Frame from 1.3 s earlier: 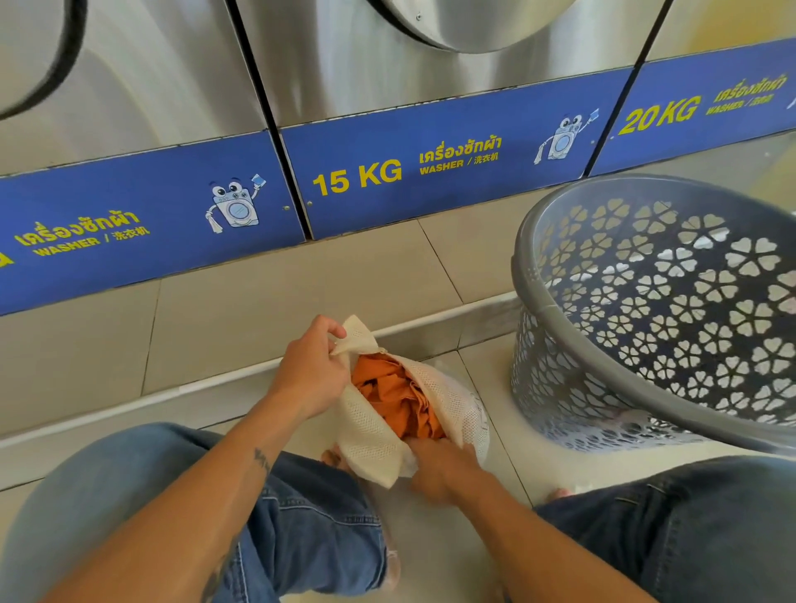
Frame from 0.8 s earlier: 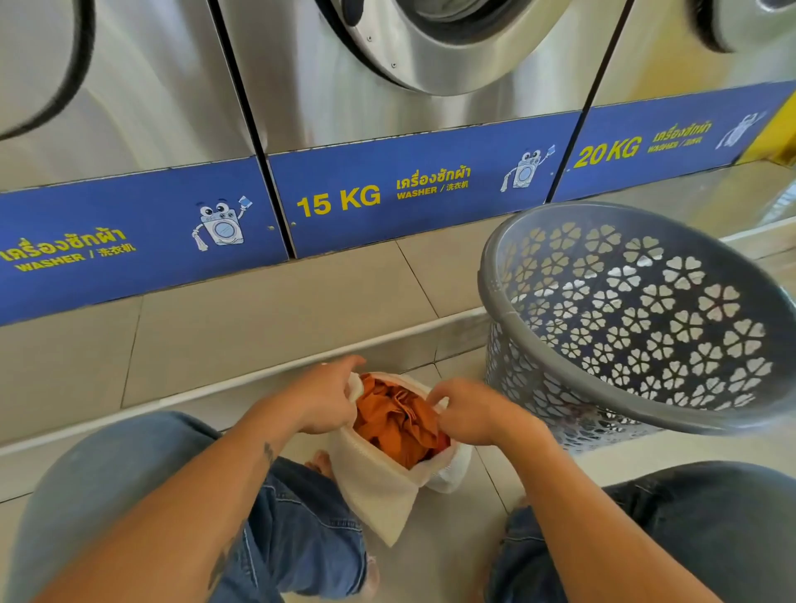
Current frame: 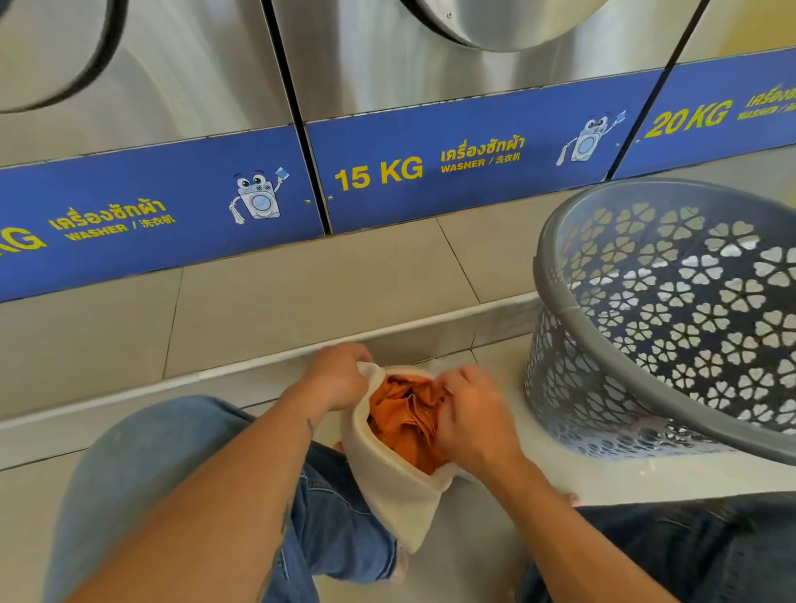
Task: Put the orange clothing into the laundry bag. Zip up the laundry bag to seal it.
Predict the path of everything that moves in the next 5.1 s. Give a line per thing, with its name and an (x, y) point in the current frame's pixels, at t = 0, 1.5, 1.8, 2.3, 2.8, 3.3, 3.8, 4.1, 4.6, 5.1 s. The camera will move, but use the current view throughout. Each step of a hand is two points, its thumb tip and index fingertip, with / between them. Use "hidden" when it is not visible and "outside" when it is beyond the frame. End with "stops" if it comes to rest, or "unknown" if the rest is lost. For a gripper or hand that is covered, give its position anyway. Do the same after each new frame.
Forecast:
white mesh laundry bag: (396, 463) (428, 499) (429, 511) (435, 510) (426, 471) (424, 464) (409, 452) (397, 442) (406, 433) (406, 432)
orange clothing: (405, 420) (460, 477) (452, 501) (460, 518) (466, 450) hidden hidden hidden hidden hidden
left hand: (373, 382)/(378, 360) (410, 410)/(410, 409) (415, 442)/(419, 423) (418, 446)/(418, 438) (375, 404)/(385, 390) (411, 386)/(406, 394) (427, 408)/(446, 387) (414, 393)/(421, 397) (406, 393)/(409, 393) (435, 410)/(437, 390)
right hand: (442, 397)/(434, 383) (429, 407)/(422, 412) (428, 420)/(419, 427) (435, 435)/(425, 434) (464, 415)/(453, 415) (467, 405)/(456, 405) (469, 409)/(462, 407) (459, 421)/(450, 418) (451, 445)/(443, 434) (448, 441)/(436, 435)

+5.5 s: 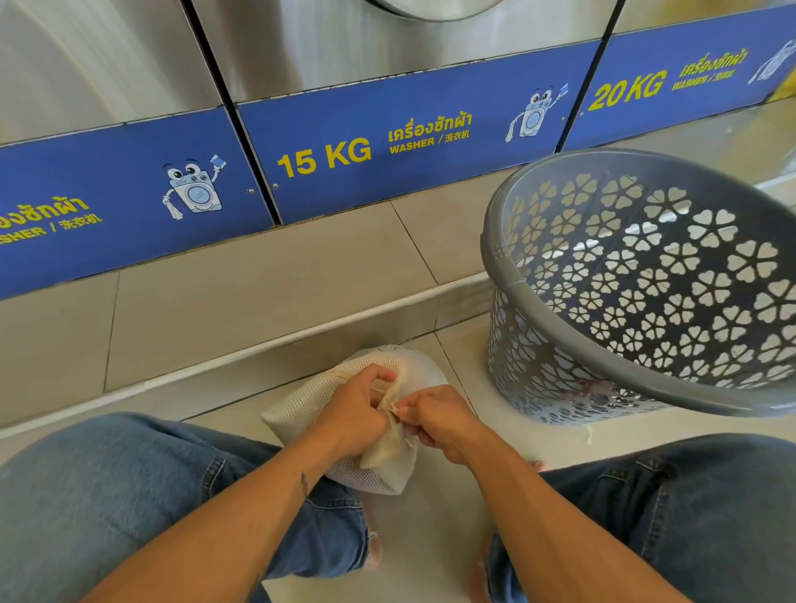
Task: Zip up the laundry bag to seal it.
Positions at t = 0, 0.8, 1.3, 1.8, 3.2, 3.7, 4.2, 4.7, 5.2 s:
left hand: (392, 414)/(401, 381) (391, 406)/(398, 386) (392, 408)/(396, 390) (380, 411)/(385, 384) (377, 424)/(384, 385) (384, 395)/(385, 387) (376, 409)/(379, 385) (373, 400)/(381, 385) (373, 399)/(382, 383)
right hand: (400, 417)/(395, 417) (389, 418)/(397, 424) (393, 439)/(397, 425) (397, 446)/(391, 426) (394, 430)/(390, 430) (396, 423)/(384, 423) (392, 427)/(384, 424) (382, 412)/(386, 412) (395, 427)/(393, 430)

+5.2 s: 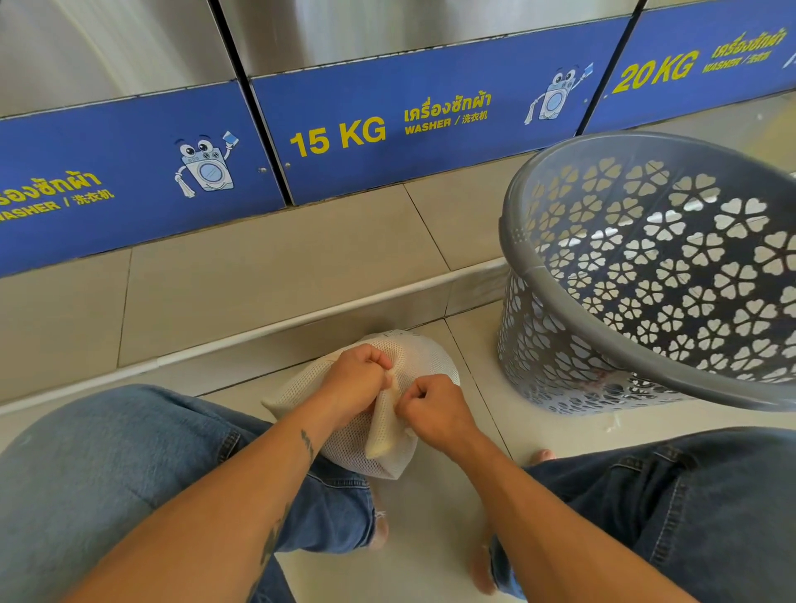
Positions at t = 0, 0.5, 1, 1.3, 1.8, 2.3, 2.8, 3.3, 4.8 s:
left hand: (384, 382)/(394, 367) (365, 367)/(376, 354) (361, 375)/(376, 361) (357, 373)/(378, 364) (366, 370)/(389, 368) (370, 363)/(391, 362) (409, 419)/(413, 394) (394, 406)/(400, 406) (394, 387)/(409, 362)
right hand: (406, 410)/(403, 413) (399, 410)/(382, 394) (399, 422)/(388, 401) (391, 421)/(394, 417) (393, 417)/(396, 424) (409, 418)/(412, 428) (429, 407)/(431, 425) (432, 411)/(435, 424) (429, 402)/(422, 384)

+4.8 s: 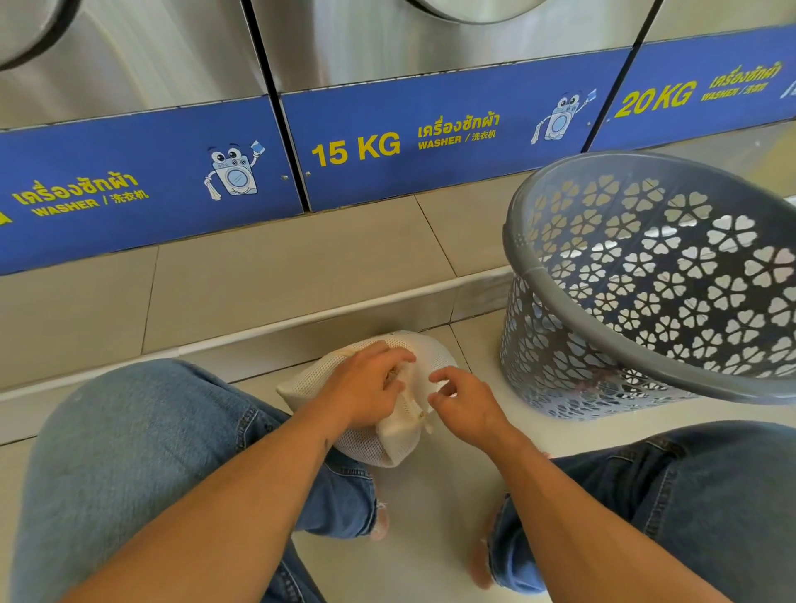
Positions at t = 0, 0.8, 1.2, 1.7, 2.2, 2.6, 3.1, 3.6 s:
white mesh laundry bag: (376, 398) (385, 413) (347, 413) (331, 433) (320, 408) (321, 415) (293, 258) (283, 234)
left hand: (400, 379)/(415, 356) (345, 355)/(369, 345) (289, 401)/(307, 378) (342, 411)/(292, 373) (309, 394)/(264, 377) (298, 398)/(280, 376) (245, 249)/(234, 199) (266, 228)/(250, 213)
right hand: (433, 395)/(427, 379) (384, 465)/(391, 403) (330, 457)/(319, 419) (375, 388)/(410, 361) (362, 370)/(406, 363) (333, 411)/(364, 370) (338, 222)/(370, 209) (295, 233)/(305, 198)

